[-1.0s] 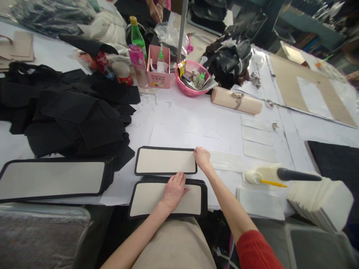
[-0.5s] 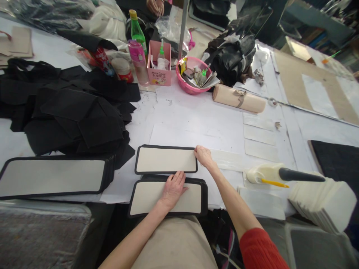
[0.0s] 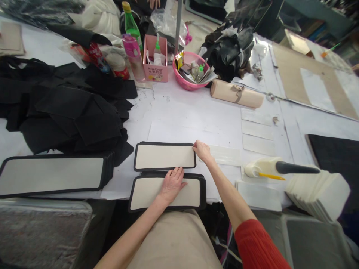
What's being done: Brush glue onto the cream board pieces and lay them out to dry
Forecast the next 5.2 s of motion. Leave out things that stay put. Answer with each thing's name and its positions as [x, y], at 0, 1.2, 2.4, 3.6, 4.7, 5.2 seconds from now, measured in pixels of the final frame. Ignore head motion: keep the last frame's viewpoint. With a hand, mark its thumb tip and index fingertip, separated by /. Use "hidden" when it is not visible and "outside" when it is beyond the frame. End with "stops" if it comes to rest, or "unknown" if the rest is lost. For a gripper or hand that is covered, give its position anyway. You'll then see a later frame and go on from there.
black panel faced with cream board: [167, 193] [165, 156] stops
cream board piece: [224, 156] [224, 156] [219, 159] [221, 230] [170, 196] [171, 194]
left hand: [186, 181]/[186, 171] [137, 155]/[134, 154] [185, 155]/[193, 151] [173, 182]/[171, 183] [140, 197]/[136, 198] [142, 194]/[138, 196]
right hand: [195, 146]/[194, 146] [197, 154]/[198, 155] [224, 156]/[223, 157] [282, 266]/[282, 259] [205, 193]/[203, 194] [205, 191]/[204, 192]

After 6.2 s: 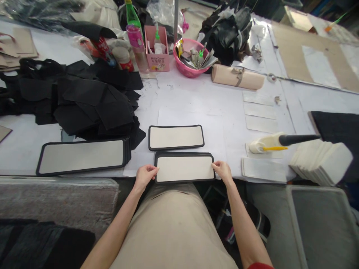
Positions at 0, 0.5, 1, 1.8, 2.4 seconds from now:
left hand: [160, 169]/[156, 171] [160, 168]/[156, 171] [158, 169]/[156, 171] [174, 169]/[176, 157] [175, 171]/[175, 156]
right hand: [213, 165]/[212, 167] [213, 165]/[212, 166] [212, 165]/[212, 167] [173, 167]/[172, 157] [198, 164]/[206, 153]

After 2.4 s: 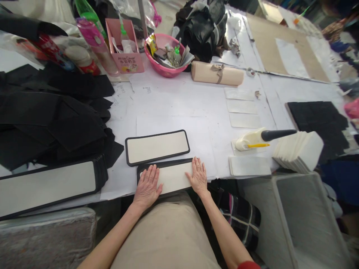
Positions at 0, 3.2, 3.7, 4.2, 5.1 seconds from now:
cream board piece: [171, 178] hidden hidden [160, 145] [160, 145]
cream board piece: [240, 94] [245, 87] [277, 68] [299, 125] [193, 246]
right hand: [186, 172]/[193, 159] [232, 90]/[231, 91] [282, 76]/[282, 77] [327, 138]/[318, 142] [262, 217]/[259, 214]

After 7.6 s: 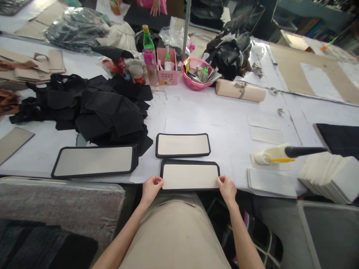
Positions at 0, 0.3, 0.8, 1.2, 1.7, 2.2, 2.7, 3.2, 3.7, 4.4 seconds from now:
left hand: [164, 180]/[162, 182] [163, 180]/[162, 183] [163, 181]/[162, 183] [165, 180]/[162, 182] [165, 180]/[162, 182] [165, 180]/[161, 182] [166, 175]/[166, 170] [180, 177]/[182, 163] [181, 177]/[182, 163] [164, 179]/[162, 176]
right hand: [220, 179]/[219, 180] [220, 179]/[219, 180] [219, 179]/[218, 180] [219, 179]/[218, 180] [220, 178]/[218, 180] [219, 178]/[218, 180] [211, 173]/[211, 167] [197, 173]/[203, 161] [205, 171]/[211, 160] [221, 179]/[220, 177]

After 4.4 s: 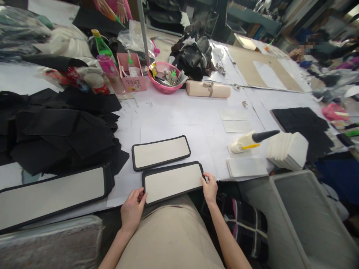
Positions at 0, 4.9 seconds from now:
cream board piece: [173, 182] [159, 153]
cream board piece: [233, 115] [272, 74]
black rounded fabric panel: [172, 168] [157, 142]
left hand: [147, 193]/[145, 190] [178, 171]/[178, 172]
right hand: [204, 176]/[203, 174] [290, 80]/[287, 87]

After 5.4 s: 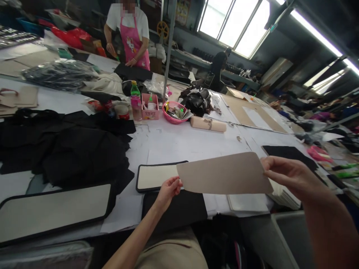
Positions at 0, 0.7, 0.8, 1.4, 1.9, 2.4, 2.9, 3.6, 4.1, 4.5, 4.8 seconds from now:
cream board piece: [223, 174] [184, 210] [180, 213] [172, 214] [174, 211] stops
left hand: [179, 180]/[181, 179] [150, 220]/[146, 226] [148, 223]/[143, 229] [145, 221]/[139, 227] [148, 216]/[143, 222] stops
right hand: [262, 171]/[266, 173] [214, 202]/[216, 206] [211, 205]/[212, 209] [204, 207]/[203, 209] stops

